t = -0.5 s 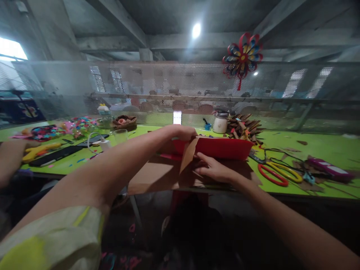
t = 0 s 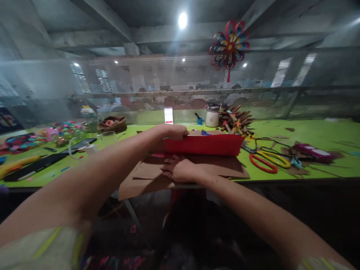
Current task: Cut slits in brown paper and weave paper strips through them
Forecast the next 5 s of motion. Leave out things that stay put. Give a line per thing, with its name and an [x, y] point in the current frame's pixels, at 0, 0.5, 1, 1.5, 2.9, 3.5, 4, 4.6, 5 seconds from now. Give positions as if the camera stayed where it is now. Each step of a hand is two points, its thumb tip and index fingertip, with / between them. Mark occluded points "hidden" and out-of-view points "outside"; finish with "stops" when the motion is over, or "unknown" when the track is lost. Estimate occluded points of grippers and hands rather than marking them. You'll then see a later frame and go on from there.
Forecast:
long folded brown paper sheet: hidden [192, 154] [183, 164] [187, 167] [189, 167] [185, 166] [183, 164] [181, 170] [181, 173]
stack of brown, red and blue paper: [194, 146] [195, 146] [183, 149] stops
narrow brown paper scrap: hidden hidden [139, 153] [139, 153] [140, 146] [130, 145] hidden hidden hidden
right hand: [164, 175]/[162, 171] [165, 182]/[163, 181] [229, 180]/[223, 171] [223, 183]/[220, 172] [225, 183]/[221, 174] [224, 182]/[220, 175] [224, 179]/[219, 173] [224, 180]/[220, 173] [235, 178]/[226, 170]

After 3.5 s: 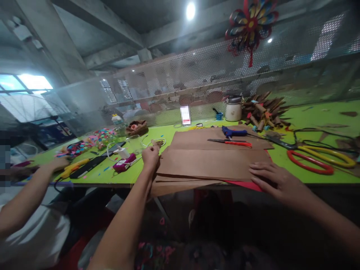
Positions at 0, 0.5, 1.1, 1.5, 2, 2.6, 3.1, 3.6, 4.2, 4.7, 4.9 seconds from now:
long folded brown paper sheet: [208, 164] [205, 163] [204, 168] [204, 171] [204, 171] [206, 175] [207, 175] [211, 193] [239, 193] [242, 210] [243, 210]
right hand: [256, 181]/[249, 173] [255, 178]/[248, 171] [256, 180]/[250, 172] [269, 177]/[257, 168] [269, 180]/[256, 174] [286, 185]/[268, 175] [261, 197]/[252, 201] [252, 191]/[249, 200] [265, 192]/[257, 194] [270, 194]/[264, 208] [267, 195]/[268, 211]

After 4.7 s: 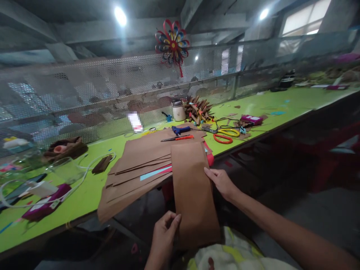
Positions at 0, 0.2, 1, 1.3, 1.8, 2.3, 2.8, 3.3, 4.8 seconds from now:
long folded brown paper sheet: [193, 191] [194, 191] [198, 179] [202, 176] [205, 159] [202, 161] [193, 174] [185, 178] [177, 167]
left hand: [182, 215]/[178, 227] [181, 218]/[180, 228] [192, 221]/[195, 219] [190, 220]/[195, 225] [193, 213]/[190, 211] [196, 223]/[192, 218] [190, 226]/[187, 238] [143, 205]/[137, 220] [162, 142]/[163, 143]
right hand: [205, 170]/[206, 181] [204, 171]/[208, 182] [210, 153]/[209, 158] [212, 137]/[211, 144] [216, 125]/[212, 130] [213, 127]/[211, 133] [203, 134]/[203, 141] [193, 148]/[198, 158] [174, 139]/[175, 140]

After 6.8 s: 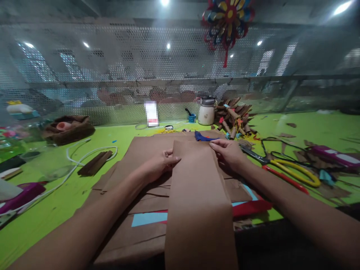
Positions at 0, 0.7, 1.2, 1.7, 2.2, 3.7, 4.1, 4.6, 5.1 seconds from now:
long folded brown paper sheet: [199, 202] [184, 212] [188, 210] [200, 207] [205, 199] [208, 212] [214, 217] [217, 218] [211, 205]
left hand: [184, 159]/[187, 152] [180, 143]/[184, 142] [183, 139]/[184, 146] [190, 148]/[190, 144] [184, 147]/[183, 154] [187, 154]/[188, 148] [185, 156]/[191, 149] [187, 155]/[192, 148] [183, 152]/[187, 148]
right hand: [209, 144]/[209, 145] [213, 145]/[209, 136] [216, 143]/[219, 145] [214, 142]/[220, 144] [211, 145]/[206, 146] [208, 152]/[204, 147] [211, 153]/[207, 146] [214, 153]/[210, 148] [211, 154]/[207, 150]

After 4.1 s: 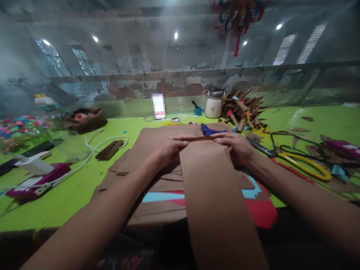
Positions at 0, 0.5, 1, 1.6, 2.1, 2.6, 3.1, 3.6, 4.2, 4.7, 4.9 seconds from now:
long folded brown paper sheet: [215, 199] [218, 200] [212, 188] [211, 185] [209, 185] [208, 191] [216, 188] [220, 190] [221, 188] [233, 188] [237, 188]
left hand: [189, 144]/[195, 138] [191, 144]/[197, 137] [187, 139]/[191, 136] [197, 148]/[202, 143] [193, 151]/[201, 147] [203, 153]/[194, 166] [205, 152]/[197, 165] [207, 155]/[200, 167] [204, 152]/[197, 161] [208, 155]/[199, 164] [208, 156]/[197, 166]
right hand: [215, 142]/[211, 136] [218, 142]/[214, 137] [215, 142]/[211, 139] [213, 145]/[210, 141] [216, 148]/[211, 146] [211, 155]/[204, 155] [222, 144]/[212, 140] [206, 151]/[211, 155] [214, 134]/[211, 145] [211, 140]/[209, 139] [214, 137]/[212, 138]

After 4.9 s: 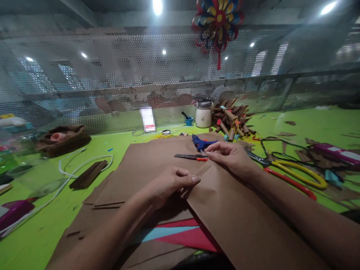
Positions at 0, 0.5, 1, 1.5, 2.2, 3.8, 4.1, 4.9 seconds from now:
long folded brown paper sheet: [239, 218] [243, 216] [237, 231] [233, 237] [218, 236] hidden [221, 249] outside
left hand: [202, 179]/[191, 191] [197, 176]/[186, 190] [202, 186]/[189, 194] [202, 185]/[193, 193] [188, 177]/[177, 185] [190, 164]/[195, 166] [182, 156]/[186, 164] [186, 195]/[181, 195]
right hand: [207, 155]/[205, 155] [212, 150]/[211, 152] [208, 179]/[213, 183] [208, 180]/[213, 183] [213, 164]/[221, 167] unknown

